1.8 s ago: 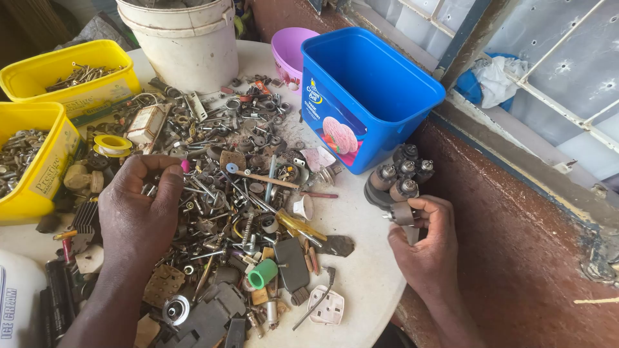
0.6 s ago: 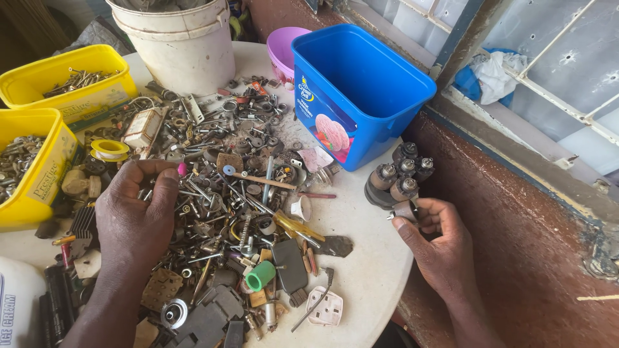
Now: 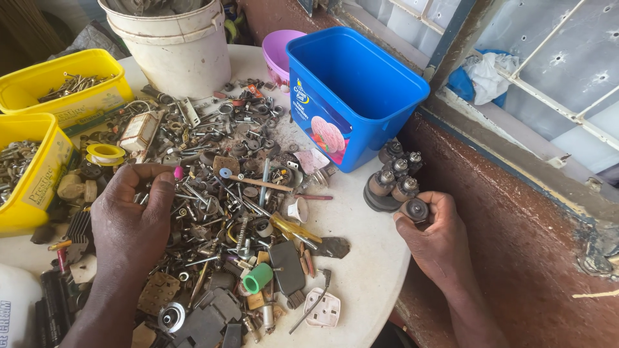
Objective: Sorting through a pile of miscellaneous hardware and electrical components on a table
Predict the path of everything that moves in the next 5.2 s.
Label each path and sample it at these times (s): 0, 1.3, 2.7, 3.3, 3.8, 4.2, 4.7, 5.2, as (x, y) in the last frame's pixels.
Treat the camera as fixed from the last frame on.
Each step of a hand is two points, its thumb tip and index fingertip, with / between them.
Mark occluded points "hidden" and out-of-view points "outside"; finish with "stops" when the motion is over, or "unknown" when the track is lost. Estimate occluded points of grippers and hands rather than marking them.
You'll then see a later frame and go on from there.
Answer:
grey cylindrical motor rotor: hidden hidden (204, 159) (195, 158) (213, 151) (187, 163) (200, 160) (197, 162)
left hand: (165, 177)/(171, 172) (199, 193)/(179, 172) (164, 182)/(167, 162) (188, 181)/(169, 147) (171, 175)/(169, 177) (206, 181)/(166, 137) (186, 185)/(180, 164) (187, 175)/(173, 141)
right hand: (399, 217)/(413, 205) (287, 169)/(268, 158) (207, 169)/(186, 146) (205, 161)/(196, 142) (213, 145)/(217, 141) (194, 169)/(204, 154) (213, 145)/(199, 137) (203, 146)/(192, 148)

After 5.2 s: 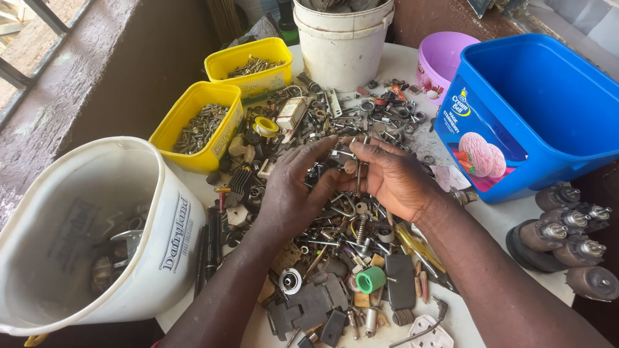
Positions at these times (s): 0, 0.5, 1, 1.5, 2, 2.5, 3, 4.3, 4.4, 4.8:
grey cylindrical motor rotor: (346, 158) (335, 150) (344, 156) (338, 156) (340, 160) (326, 162) (340, 167) (358, 150) (347, 158) (341, 165)
left hand: (338, 168)/(336, 135) (324, 160)/(317, 168) (325, 168)/(325, 127) (331, 165)/(326, 152) (340, 164)/(332, 140) (324, 170)/(321, 173) (303, 151)/(306, 160) (310, 161)/(318, 155) (316, 168)/(324, 153) (350, 190)/(337, 145)
right hand: (353, 144)/(340, 143) (335, 159)/(330, 150) (337, 164)/(346, 148) (331, 160)/(344, 150) (328, 164)/(335, 157) (329, 186)/(318, 152) (341, 180)/(329, 151) (358, 158)/(355, 134) (346, 169)/(350, 147) (339, 167)/(344, 154)

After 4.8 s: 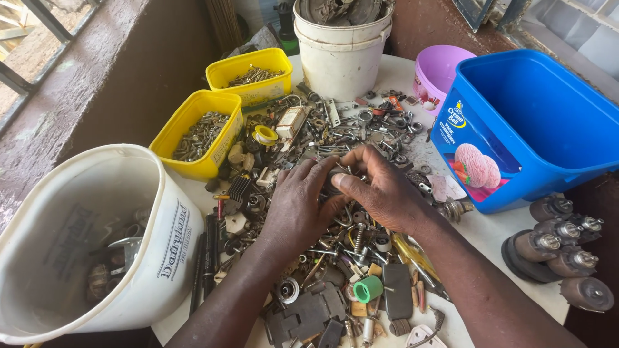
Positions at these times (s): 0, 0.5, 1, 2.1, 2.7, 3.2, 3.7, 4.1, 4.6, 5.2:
grey cylindrical motor rotor: (340, 174) (334, 166) (347, 156) (337, 172) (349, 177) (359, 177) (402, 136) outside (617, 270) (617, 277)
left hand: (350, 199)/(338, 155) (338, 183)/(323, 157) (341, 183)/(332, 185) (331, 185)/(323, 186) (318, 182)/(322, 181) (336, 189)/(345, 162) (321, 175)/(319, 174) (320, 178)/(316, 177) (314, 180)/(311, 181) (310, 174)/(312, 162)
right hand: (339, 176)/(344, 164) (336, 167)/(340, 153) (345, 159)/(344, 153) (346, 166)/(333, 159) (355, 160)/(342, 173) (356, 152)/(346, 171) (415, 132)/(405, 110) outside (617, 287)/outside (512, 274)/(498, 269)

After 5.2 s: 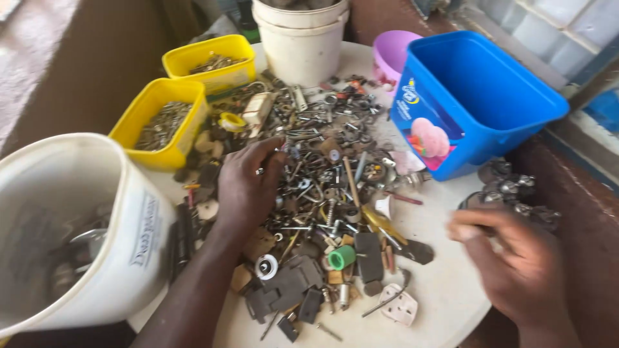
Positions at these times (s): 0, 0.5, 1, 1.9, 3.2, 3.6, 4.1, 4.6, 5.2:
yellow tape spool: (231, 122) (231, 122) (231, 122) (231, 122) (231, 122) (231, 122) (231, 122) (231, 122) (263, 135)
left hand: (282, 153)/(283, 143) (242, 146)/(232, 114) (221, 148)/(213, 113) (280, 159)/(277, 141) (215, 140)/(223, 124) (212, 154)/(219, 126) (271, 264)/(262, 236) (280, 268)/(276, 233) (266, 265)/(268, 241)
right hand: (465, 226)/(454, 224) (292, 209)/(294, 169) (334, 179)/(332, 151) (338, 193)/(330, 161) (311, 179)/(302, 168) (307, 184)/(311, 180) (326, 173)/(322, 164) (318, 190)/(314, 172) (233, 134)/(208, 137)

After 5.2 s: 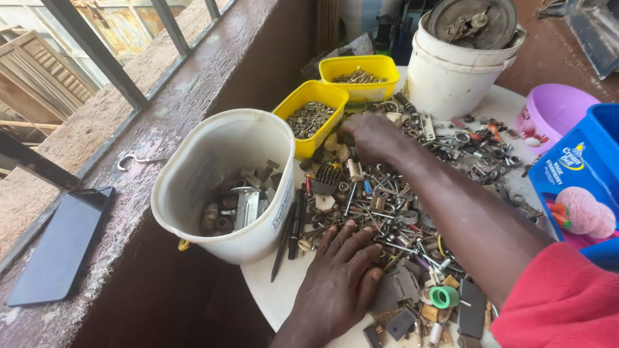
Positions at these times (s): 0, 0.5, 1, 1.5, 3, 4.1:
yellow tape spool: (394, 153) (422, 174) hidden hidden (459, 155) (459, 155)
yellow-handled screwdriver: (494, 288) (494, 288) (494, 288) (494, 288) hidden (487, 277)
left hand: (378, 271)/(381, 250) (383, 274)/(383, 253) (384, 272)/(385, 252) (380, 267)/(384, 254) (342, 277)/(339, 254) (349, 291)/(354, 270)
right hand: (364, 143)/(340, 139) (425, 170)/(410, 165) (409, 179)/(401, 160) (448, 167)/(446, 157) (371, 257)/(365, 208) (490, 304)/(495, 282)

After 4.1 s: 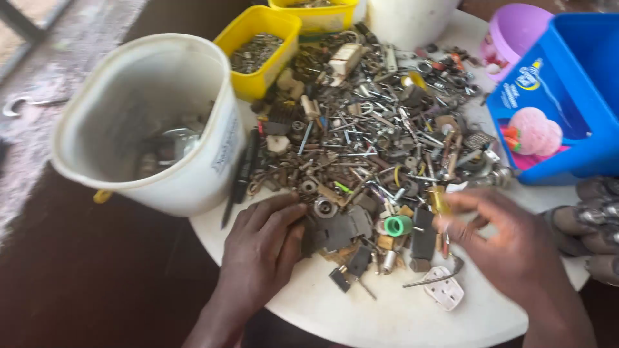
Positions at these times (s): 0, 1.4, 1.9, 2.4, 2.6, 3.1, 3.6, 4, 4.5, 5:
green plastic pipe fitting: (398, 225) (398, 225) (398, 225) (398, 225) (398, 225) (398, 225) (352, 214) (329, 208) (282, 194) (275, 195)
white electrical plug cover: (443, 288) (443, 288) (443, 288) (443, 288) (443, 288) (443, 288) (432, 245) (423, 211) (421, 206) (421, 206)
small white and metal fitting: hidden hidden hidden (383, 220) (377, 229) (138, 106) hidden hidden hidden hidden
yellow-handled screwdriver: (439, 201) (444, 157) stops
left hand: (299, 228)/(305, 206) (320, 178)/(343, 155) (354, 228)/(354, 208) (374, 230)/(366, 208) (386, 238)/(385, 213) (140, 113)/(123, 85) (341, 241)/(354, 209) (331, 223)/(328, 187) (279, 207)/(268, 182) (277, 206)/(267, 182)
right hand: (441, 225)/(446, 205) (495, 210)/(490, 201) (387, 230)/(371, 203) (388, 227)/(393, 218) (382, 230)/(388, 228) (462, 207)/(450, 193) (403, 243)/(395, 218) (435, 222)/(446, 201) (379, 268)/(382, 238) (403, 233)/(396, 221)

